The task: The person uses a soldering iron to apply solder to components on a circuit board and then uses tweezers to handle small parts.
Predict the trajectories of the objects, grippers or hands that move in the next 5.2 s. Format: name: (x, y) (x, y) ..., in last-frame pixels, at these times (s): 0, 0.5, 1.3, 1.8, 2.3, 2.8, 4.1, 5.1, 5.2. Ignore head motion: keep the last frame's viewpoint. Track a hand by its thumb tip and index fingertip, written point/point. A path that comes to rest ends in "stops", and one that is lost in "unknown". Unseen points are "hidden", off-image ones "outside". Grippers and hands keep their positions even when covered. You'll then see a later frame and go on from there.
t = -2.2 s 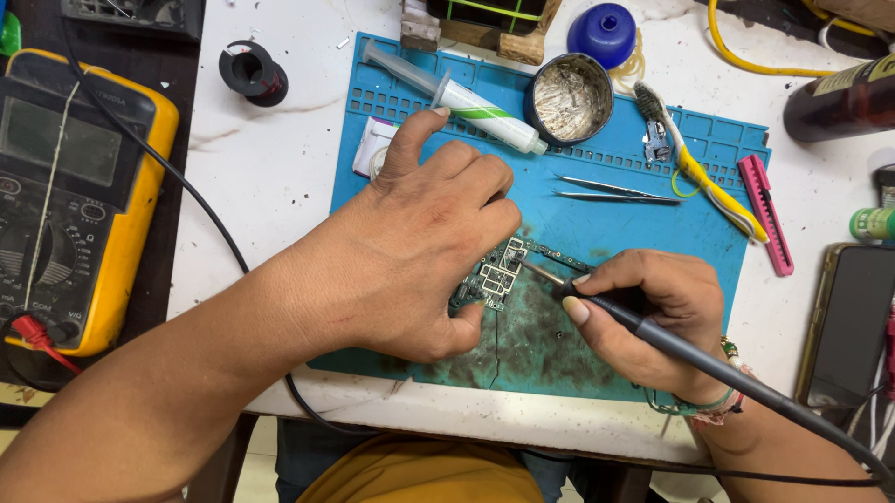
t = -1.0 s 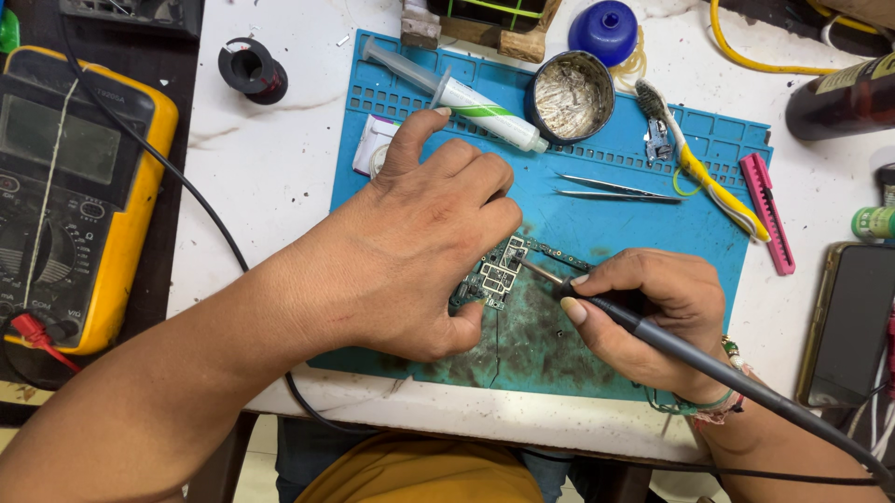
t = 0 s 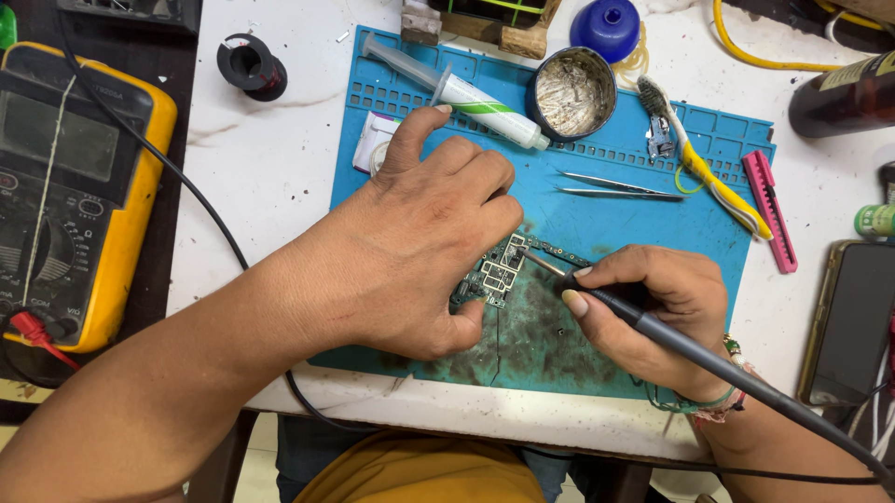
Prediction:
small green circuit board: (496, 271) (497, 271) (498, 270) (497, 270) (498, 269) (498, 270) (499, 270) (498, 293) (499, 293)
left hand: (471, 309)/(480, 230) (470, 308)/(480, 230) (471, 307)/(483, 228) (470, 307)/(481, 230) (471, 307)/(481, 230) (471, 308)/(483, 230) (472, 308)/(485, 228) (463, 316)/(484, 251) (457, 325)/(486, 253)
right hand: (575, 299)/(588, 284) (575, 298)/(589, 285) (572, 300)/(585, 284) (569, 298)/(584, 281) (569, 302)/(584, 284) (570, 299)/(584, 280) (585, 297)/(599, 283) (598, 299)/(612, 291) (592, 306)/(607, 299)

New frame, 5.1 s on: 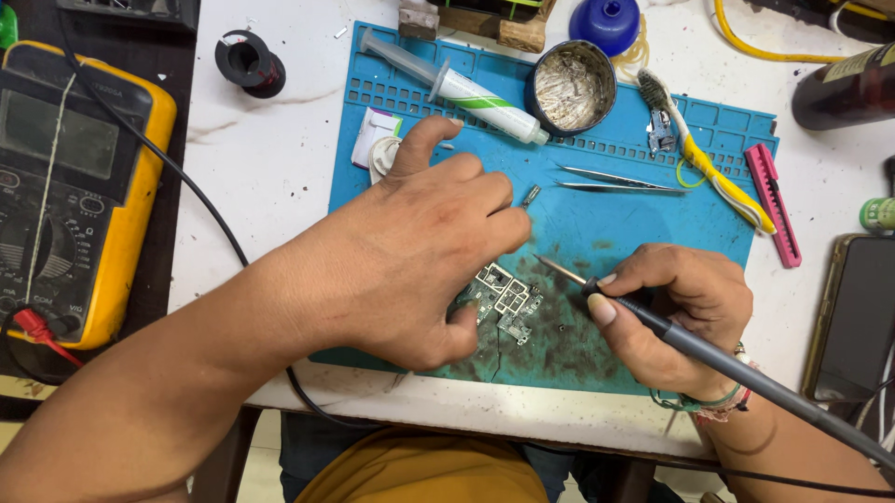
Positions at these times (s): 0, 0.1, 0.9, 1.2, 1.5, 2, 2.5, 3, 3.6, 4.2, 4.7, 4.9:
grey soldering iron: (702, 351) (700, 353) (671, 356) (670, 356) (672, 356) (671, 357) (673, 357) (671, 356) (671, 353) (673, 353) (690, 359) (699, 359)
small green circuit board: (499, 291) (500, 291) (508, 284) (508, 282) (507, 283) (509, 282) (509, 280) (509, 282) (509, 282) (509, 283) (508, 281) (511, 270)
left hand: (464, 313)/(485, 248) (458, 322)/(486, 250) (476, 311)/(489, 253) (471, 308)/(487, 244) (469, 304)/(479, 244) (473, 302)/(484, 241) (471, 301)/(485, 239) (471, 301)/(483, 242) (472, 300)/(482, 243) (472, 301)/(482, 243) (461, 293)/(477, 249) (466, 284)/(477, 244)
right hand: (601, 297)/(615, 289) (594, 304)/(610, 297) (562, 320)/(576, 301) (561, 319)/(577, 301) (563, 318)/(576, 301) (561, 321)/(573, 303) (562, 320)/(574, 303) (560, 323)/(572, 303) (562, 316)/(574, 298) (564, 315)/(577, 298) (583, 311)/(597, 298) (591, 306)/(607, 297)

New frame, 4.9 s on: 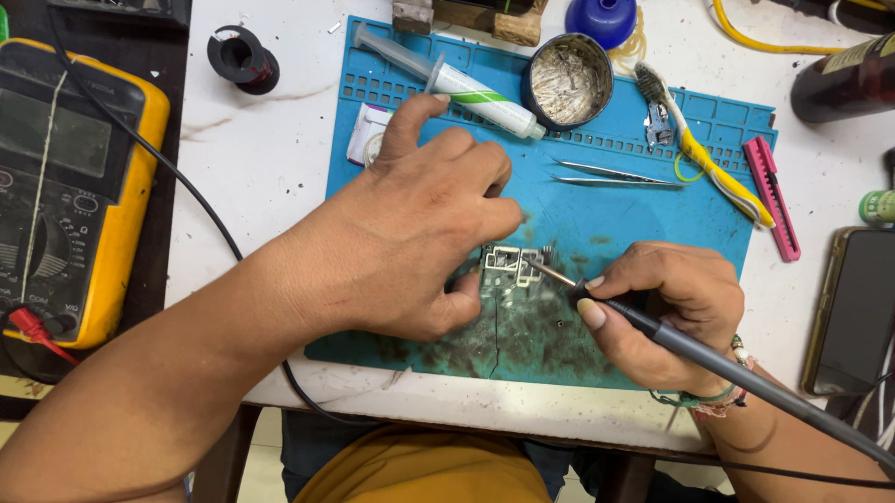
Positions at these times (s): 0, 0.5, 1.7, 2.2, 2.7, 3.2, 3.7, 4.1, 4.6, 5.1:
grey soldering iron: (698, 352) (682, 347) stops
small green circuit board: (509, 264) (514, 232) (518, 248) stops
left hand: (465, 278)/(475, 239) (488, 284)/(490, 223) (479, 298)/(511, 219) stops
right hand: (590, 300)/(605, 291) (575, 301)/(594, 286) (572, 313)/(585, 298) stops

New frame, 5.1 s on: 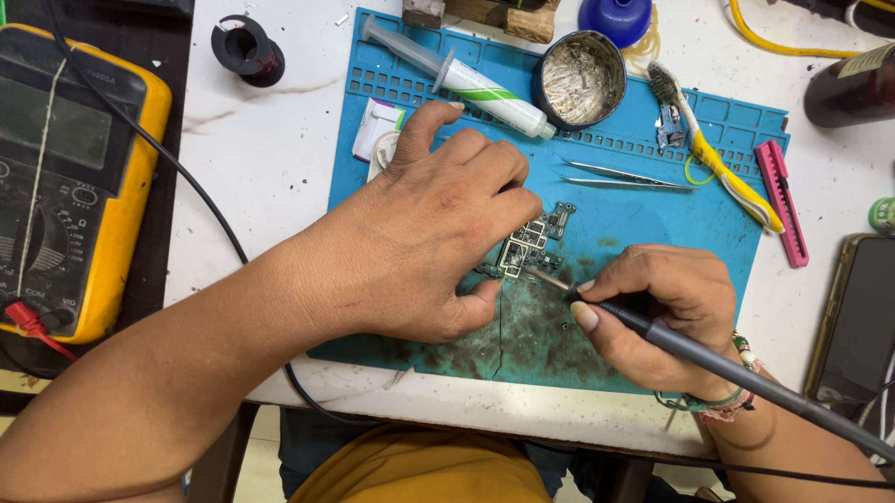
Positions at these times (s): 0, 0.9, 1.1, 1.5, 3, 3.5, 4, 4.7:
grey soldering iron: (694, 352) (692, 349) (692, 349) (690, 350) (713, 357) (699, 350) stops
small green circuit board: (524, 243) (524, 242) (523, 242) (523, 244) (515, 259) stops
left hand: (486, 292)/(520, 211) (488, 293)/(520, 212) (487, 294)/(519, 214) (485, 295)/(518, 214) (480, 277)/(494, 240) stops
right hand: (582, 306)/(597, 295) (582, 302)/(595, 291) (582, 302)/(595, 291) (580, 303)/(594, 293) (604, 304)/(622, 301) (592, 299)/(611, 294) (587, 298)/(603, 292) (588, 298)/(603, 292)

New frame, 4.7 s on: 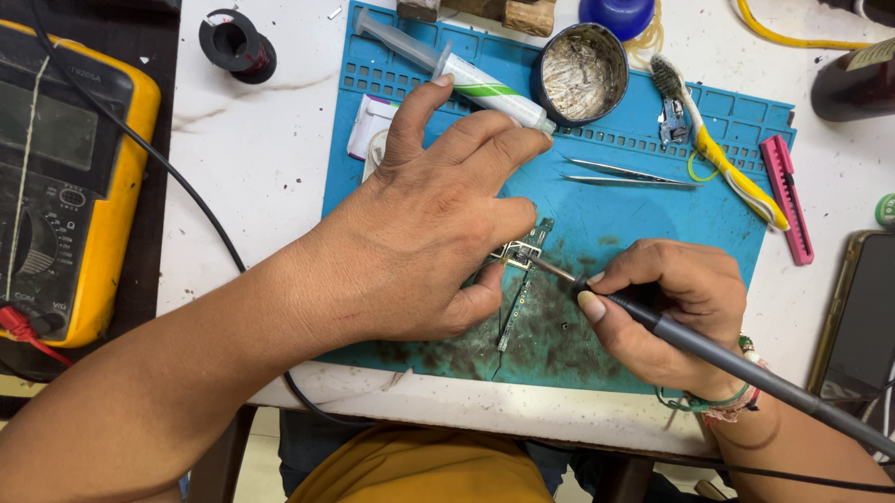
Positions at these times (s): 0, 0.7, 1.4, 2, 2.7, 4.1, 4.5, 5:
grey soldering iron: (699, 347) (699, 344) (701, 344) (720, 342) (705, 340) (700, 338) stops
small green circuit board: (517, 254) (518, 253) (518, 252) (521, 236) (510, 249) stops
left hand: (489, 274)/(494, 237) (488, 274)/(495, 236) (491, 273)/(495, 239) (492, 268)/(490, 203) (488, 299)/(498, 222) (481, 298)/(503, 217) stops
right hand: (592, 295)/(608, 289) (591, 293)/(608, 286) (592, 294)/(608, 287) (611, 282)/(627, 273) (595, 284)/(612, 274) (588, 285)/(602, 272) stops

